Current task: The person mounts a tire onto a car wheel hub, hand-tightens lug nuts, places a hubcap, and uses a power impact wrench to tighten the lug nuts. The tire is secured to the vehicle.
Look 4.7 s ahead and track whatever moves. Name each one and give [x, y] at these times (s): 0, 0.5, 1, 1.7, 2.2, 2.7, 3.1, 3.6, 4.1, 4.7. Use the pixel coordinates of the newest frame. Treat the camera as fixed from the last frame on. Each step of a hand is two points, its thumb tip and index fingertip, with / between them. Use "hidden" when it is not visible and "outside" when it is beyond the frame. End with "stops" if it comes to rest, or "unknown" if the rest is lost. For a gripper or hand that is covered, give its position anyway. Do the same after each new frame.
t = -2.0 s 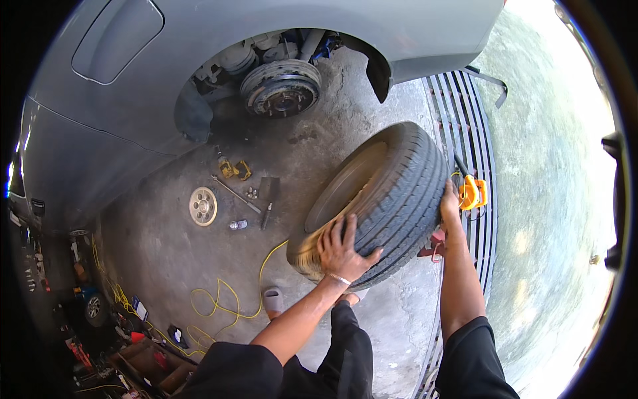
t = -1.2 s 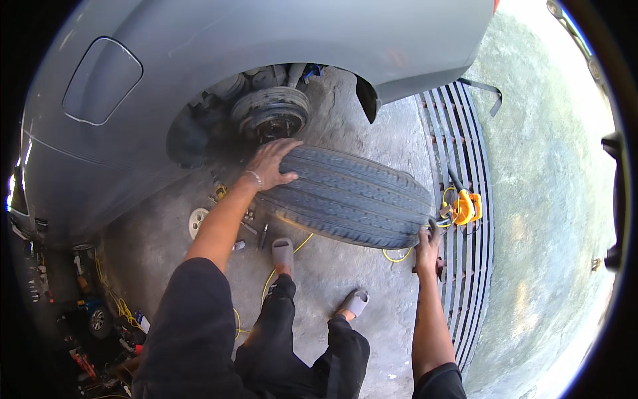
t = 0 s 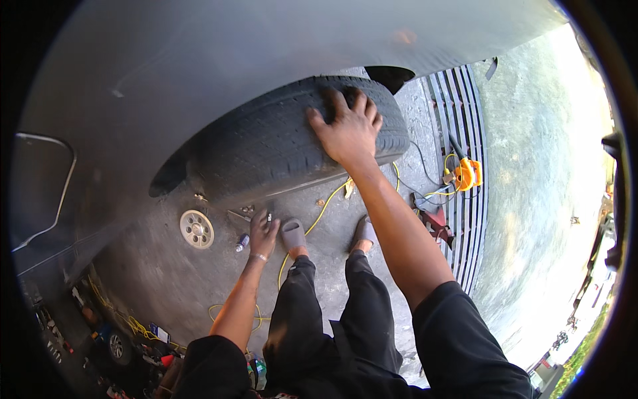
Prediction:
tire on silver steel rim: [297, 140] [312, 141] [305, 147] [290, 129] [280, 128] [280, 127] [286, 127] [282, 127] [292, 117] [288, 117]
left hand: [276, 221]/[265, 210] [292, 182]/[281, 178] [286, 200]/[279, 197] [270, 183]/[264, 184] [250, 182]/[252, 184] [250, 178]/[258, 176] [262, 177]/[270, 173] [267, 175]/[267, 176] [284, 181]/[284, 188] [280, 167]/[280, 177]
right hand: [313, 113]/[332, 90] [321, 104]/[334, 89] [349, 205]/[337, 206] [354, 159]/[345, 154] [353, 157]/[342, 150] [345, 160]/[333, 153] [346, 158]/[336, 153] [345, 161]/[334, 157] [335, 171]/[324, 163] [320, 172]/[312, 162]

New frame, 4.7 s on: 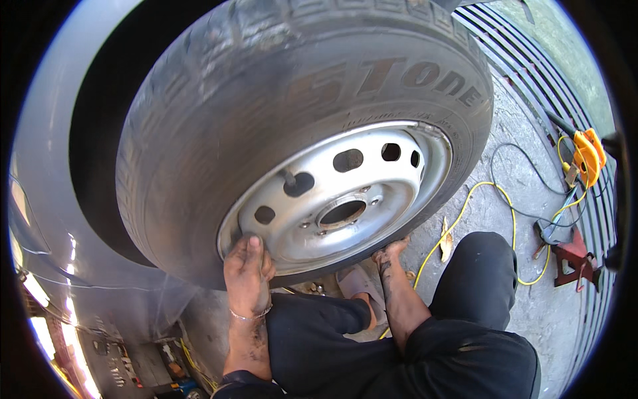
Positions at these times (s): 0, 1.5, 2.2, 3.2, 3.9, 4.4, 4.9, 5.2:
tire on silver steel rim: [314, 165] [280, 156] [279, 150] [277, 148] [272, 149] [273, 153] [289, 151] [301, 146]
left hand: [254, 232]/[261, 249] [229, 186]/[224, 194] [233, 188]/[226, 194] [232, 199]/[221, 200] [234, 202]/[222, 203] [239, 197]/[218, 198] [220, 328]/[212, 327] [293, 335]/[283, 335]
right hand: [406, 233]/[395, 222] [385, 229]/[372, 221] [373, 218]/[359, 215] [385, 194]/[375, 189] [376, 184]/[368, 178] [369, 182]/[358, 188] [373, 179]/[363, 183] [360, 178]/[355, 181]

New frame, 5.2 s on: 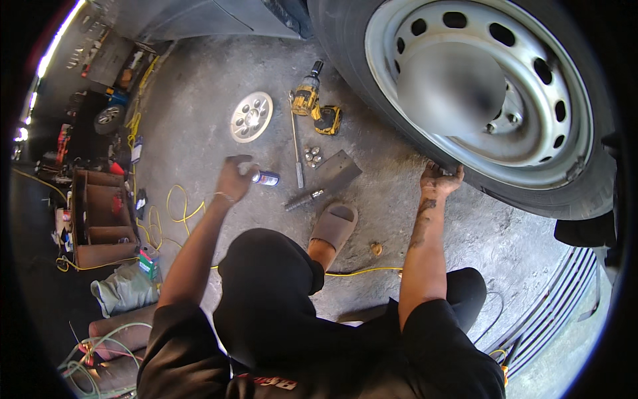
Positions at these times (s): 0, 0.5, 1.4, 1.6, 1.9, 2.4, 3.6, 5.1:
tire on silver steel rim: [474, 90] [501, 105] [497, 94] [497, 93] [487, 88] [480, 79] [490, 83] [490, 84]
bunch of chrome lug nuts: [313, 157] [313, 157] [317, 161] [311, 154] [412, 161] [440, 158] [439, 153] [446, 152]
left hand: [256, 168]/[249, 157] [321, 170]/[320, 157] [317, 168]/[316, 156] [325, 165]/[319, 156] [408, 182]/[412, 170] [427, 172]/[439, 165] [436, 172]/[445, 164] [433, 172]/[454, 161]
right hand: [462, 167]/[452, 158] [465, 173]/[455, 172] [459, 171]/[451, 171] [459, 171]/[451, 173] [453, 166]/[437, 167] [448, 163]/[434, 155] [493, 137]/[486, 142] [449, 167]/[457, 166]

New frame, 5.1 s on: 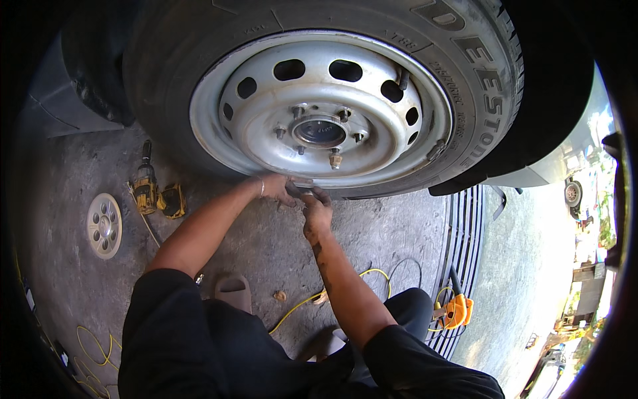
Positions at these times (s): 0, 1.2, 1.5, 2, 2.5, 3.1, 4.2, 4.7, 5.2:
bunch of chrome lug nuts: [299, 189] [287, 204] [287, 205] [286, 204] [294, 194] [294, 188] hidden hidden [296, 189]
left hand: [292, 209]/[307, 187] [292, 210]/[309, 180] [296, 210]/[309, 178] [297, 209]/[300, 197] [302, 198]/[300, 192] [295, 193]/[297, 191] [296, 194]/[304, 178] [291, 198]/[298, 190] [302, 186]/[304, 185]
right hand: [305, 195]/[311, 189] [359, 151]/[364, 147] [368, 150]/[362, 145] [371, 145]/[353, 145] [284, 201]/[293, 203] [302, 161]/[310, 159] [311, 162]/[299, 153] [308, 161]/[291, 161] [276, 202]/[289, 197]

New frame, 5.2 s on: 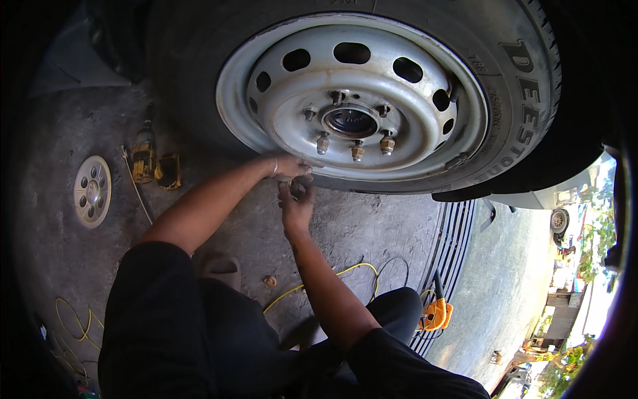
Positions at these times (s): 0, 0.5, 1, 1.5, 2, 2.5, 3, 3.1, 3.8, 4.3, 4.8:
round silver hubcap: [93, 192] [93, 192] [93, 192] [93, 192] [93, 192] [84, 192] [54, 194] [47, 195] [391, 210] [332, 215] [295, 198]
bunch of chrome lug nuts: [302, 174] [306, 175] [312, 178] [325, 158] [314, 163] [317, 168] [318, 187] [335, 187] [333, 162] stops
left hand: [310, 172]/[310, 170] [309, 183]/[315, 170] [302, 181]/[307, 172] [285, 212]/[290, 203] [97, 216]/[100, 219] [83, 212]/[85, 215] [43, 231]/[43, 233] [38, 236]/[38, 236] [95, 207]/[80, 179] [195, 173]/[188, 159] [211, 161]/[206, 144]
right hand: [283, 185]/[295, 181] [310, 162]/[314, 161] [336, 165]/[315, 160] [343, 143]/[324, 141] [347, 149]/[321, 149] [330, 153]/[322, 153] [332, 176]/[328, 177] [350, 172]/[337, 173] [348, 145]/[339, 148] [346, 148]/[336, 147] [341, 147]/[335, 147]

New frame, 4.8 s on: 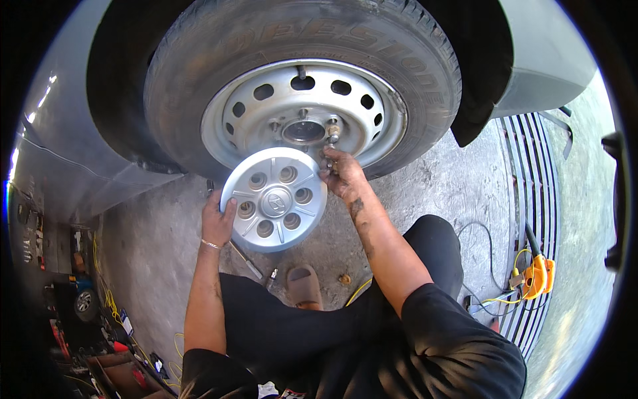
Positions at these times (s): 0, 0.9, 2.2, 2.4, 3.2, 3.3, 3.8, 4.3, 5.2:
round silver hubcap: [274, 200] [270, 197] [268, 209] [199, 198] [172, 220] [249, 173] [298, 153] [300, 140] [305, 135]
bunch of chrome lug nuts: [330, 165] [337, 154] [338, 153] [338, 150] [324, 172] [329, 175] [345, 186] [349, 170] [321, 156]
left hand: [233, 199]/[229, 191] [229, 192]/[227, 184] [220, 194]/[225, 188] [204, 197]/[219, 195] [201, 202]/[218, 192] [211, 188]/[208, 184] [249, 165]/[243, 162] [256, 150]/[238, 154] [269, 143]/[267, 167]
right hand: [329, 148]/[325, 150] [340, 126]/[334, 137] [350, 126]/[332, 136] [346, 124]/[333, 134] [327, 146]/[321, 153] [312, 169]/[301, 170] [354, 168]/[345, 173] [359, 154]/[352, 158] [299, 139]/[314, 154]

